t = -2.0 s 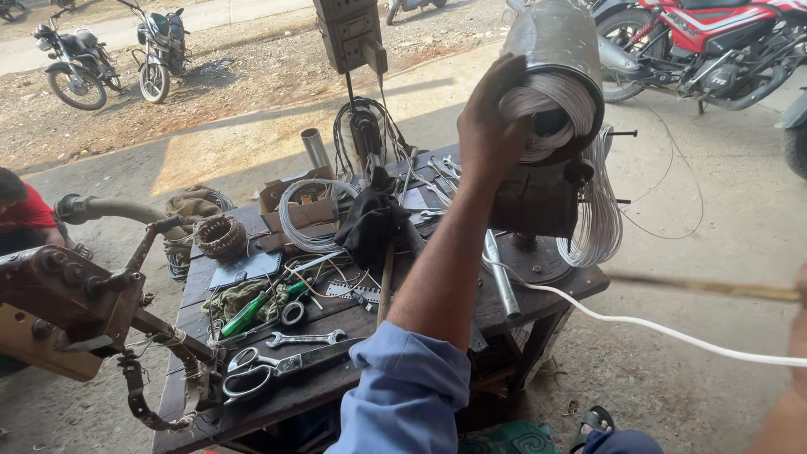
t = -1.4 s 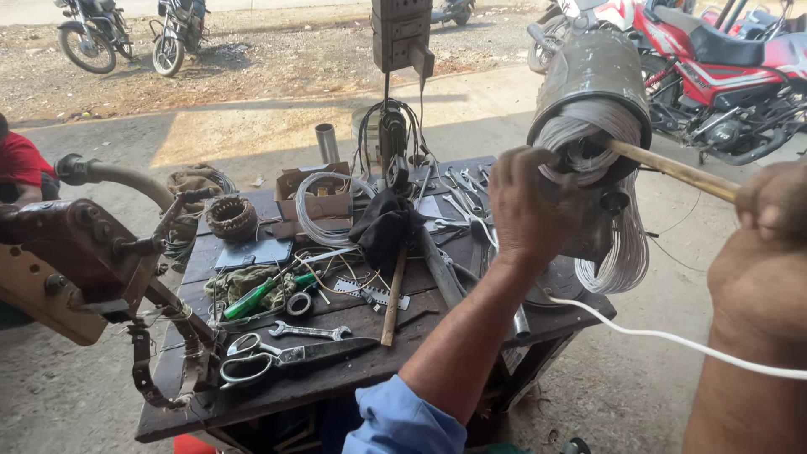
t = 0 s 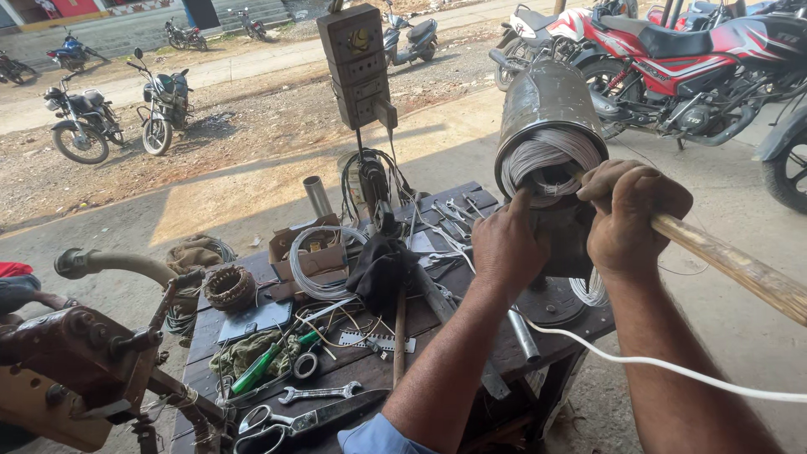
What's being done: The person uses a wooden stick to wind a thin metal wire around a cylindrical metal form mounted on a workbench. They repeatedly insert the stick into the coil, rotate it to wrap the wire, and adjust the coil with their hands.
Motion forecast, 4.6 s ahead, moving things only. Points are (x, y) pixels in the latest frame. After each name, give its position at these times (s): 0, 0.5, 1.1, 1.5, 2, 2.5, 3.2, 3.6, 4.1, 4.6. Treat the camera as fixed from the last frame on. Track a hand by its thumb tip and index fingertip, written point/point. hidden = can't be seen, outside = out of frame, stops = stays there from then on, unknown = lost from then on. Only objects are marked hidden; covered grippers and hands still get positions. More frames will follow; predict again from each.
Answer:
wooden stick: (691, 240) (696, 181) (712, 217) (715, 184) (718, 221) (695, 245) (704, 161) (713, 194) (744, 176) (639, 92)
left hand: (544, 227)/(526, 188) (535, 227)/(528, 191) (539, 224)/(529, 194) (541, 230)/(536, 228) (540, 229)/(536, 218) (540, 230)/(534, 229) (543, 234)/(537, 227) (540, 231)/(536, 215) (580, 198)/(556, 185) (573, 177)/(566, 181)
right hand: (637, 166)/(599, 197) (707, 122)/(655, 187) (703, 166)/(638, 200) (703, 121)/(642, 179) (712, 165)/(644, 197) (684, 182)/(623, 205) (682, 89)/(623, 158) (712, 128)/(644, 190) (801, 104)/(705, 167) (518, 140)/(558, 85)

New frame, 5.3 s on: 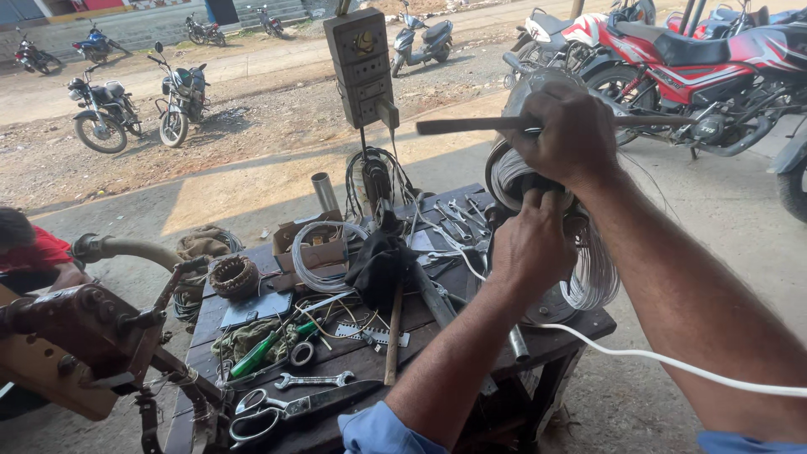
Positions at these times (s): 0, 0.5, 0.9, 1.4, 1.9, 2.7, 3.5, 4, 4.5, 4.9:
wooden stick: (555, 122) (677, 180) (686, 213) (704, 249) (701, 242) (698, 223) (691, 262) (681, 261) (663, 272) (670, 240)
left hand: (560, 238)/(552, 199) (542, 219)/(523, 195) (549, 231)/(523, 199) (542, 238)/(521, 204) (540, 239)/(520, 200) (539, 240)/(519, 199) (551, 248)/(519, 188) (538, 245)/(517, 193) stops
right hand: (496, 127)/(528, 124) (805, 171)/(729, 194) (645, 185)/(621, 183) (673, 195)/(617, 224) (785, 211)/(672, 248) (678, 161)/(618, 212) (654, 190)/(605, 222) (632, 179)/(587, 211) (651, 197)/(596, 220) (654, 156)/(600, 201)

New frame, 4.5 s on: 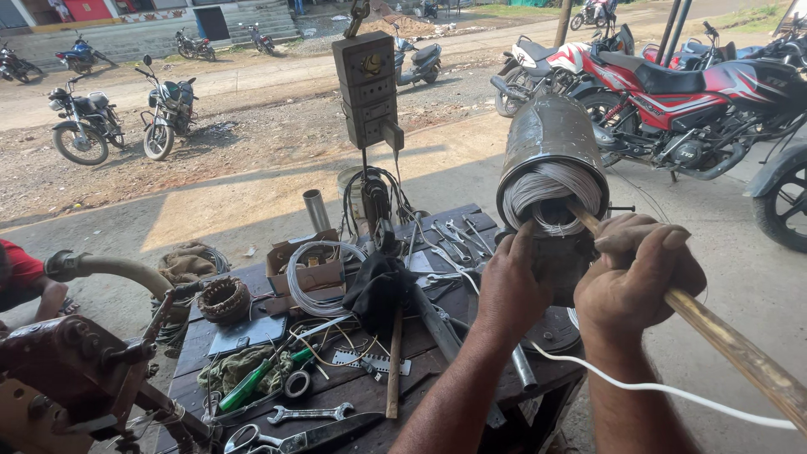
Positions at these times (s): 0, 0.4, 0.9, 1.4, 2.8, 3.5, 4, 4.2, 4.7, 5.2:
wooden stick: (683, 304) (687, 271) (699, 267) (682, 278) (688, 292) (695, 268) (708, 264) (718, 293) (667, 276) (715, 204)
left hand: (543, 274)/(527, 221) (547, 270)/(529, 220) (543, 264)/(529, 224) (541, 278)/(534, 221) (538, 277)/(529, 218) (542, 274)/(527, 217) (539, 274)/(527, 220) (542, 272)/(526, 225) (561, 266)/(536, 222) (555, 270)/(528, 222)
right hand: (671, 229)/(611, 249) (670, 188)/(613, 230) (733, 210)/(668, 269) (628, 202)/(589, 232) (654, 208)/(603, 232) (687, 190)/(627, 228) (718, 208)/(659, 253) (742, 243)/(666, 274) (632, 196)/(589, 227) (649, 134)/(611, 193)

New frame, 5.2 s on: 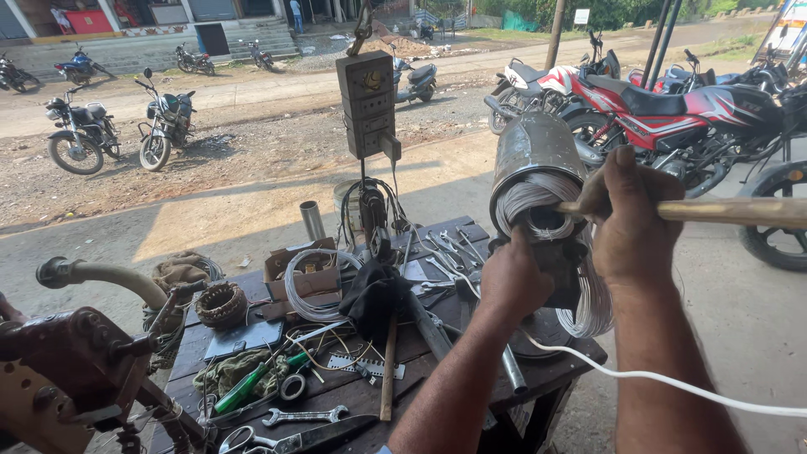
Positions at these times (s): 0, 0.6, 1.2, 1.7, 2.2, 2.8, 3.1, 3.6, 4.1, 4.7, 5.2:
wooden stick: (683, 211) (682, 290) (687, 292) (680, 269) (684, 239) (686, 281) (680, 282) (669, 284) (647, 298) (692, 236) (676, 300)
left hand: (544, 276)/(518, 231) (551, 272)/(517, 229) (548, 274)/(513, 228) (551, 277)/(513, 225) (557, 270)/(523, 224) (563, 263)/(528, 225) (557, 258)/(530, 230) (560, 259)/(533, 237) (536, 265)/(524, 244) (553, 259)/(527, 238) (553, 261)/(521, 235)
right hand: (624, 147)/(592, 201) (636, 215)/(593, 247) (657, 212)/(600, 239) (638, 191)/(592, 226) (648, 174)/(605, 218) (657, 211)/(605, 243) (637, 199)/(588, 231) (610, 207)/(577, 250) (608, 232)/(574, 262) (667, 167)/(634, 220) (646, 223)/(594, 243)

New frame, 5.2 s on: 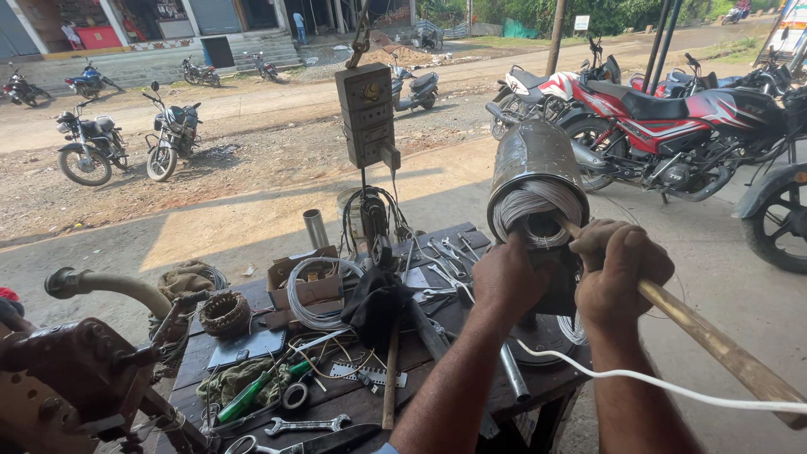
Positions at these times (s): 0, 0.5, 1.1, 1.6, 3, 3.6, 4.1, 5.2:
wooden stick: (671, 306) (652, 277) (681, 307) (646, 275) (684, 291) (683, 219) (692, 302) (689, 294)
right hand: (639, 230)/(590, 250) (619, 196)/(578, 225) (663, 243)/(611, 264) (607, 198)/(571, 224) (648, 215)/(600, 241) (604, 157)/(574, 205) (689, 245)/(634, 272) (676, 222)/(618, 248)

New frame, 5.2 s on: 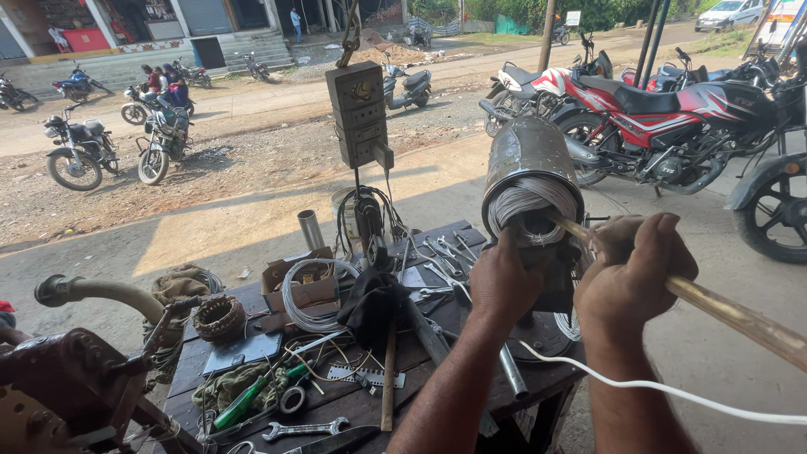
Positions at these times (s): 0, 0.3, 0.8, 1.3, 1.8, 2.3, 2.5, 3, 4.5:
wooden stick: (683, 289) (675, 283) (688, 217) (683, 302) (660, 283) (677, 263) (690, 284) (669, 294) (659, 245)
left hand: (548, 257)/(512, 224) (546, 255)/(515, 227) (551, 269)/(515, 236) (554, 265)/(517, 240) (553, 269)/(512, 230) (556, 267)/(513, 231) (545, 260)/(516, 232) (557, 267)/(515, 240) (553, 269)/(517, 240)
right hand: (669, 216)/(613, 244) (636, 199)/(592, 229) (654, 153)/(624, 198) (652, 222)/(603, 250) (624, 201)/(584, 226) (621, 186)/(584, 224) (639, 216)/(600, 252) (625, 213)/(585, 233) (595, 173)/(570, 216)

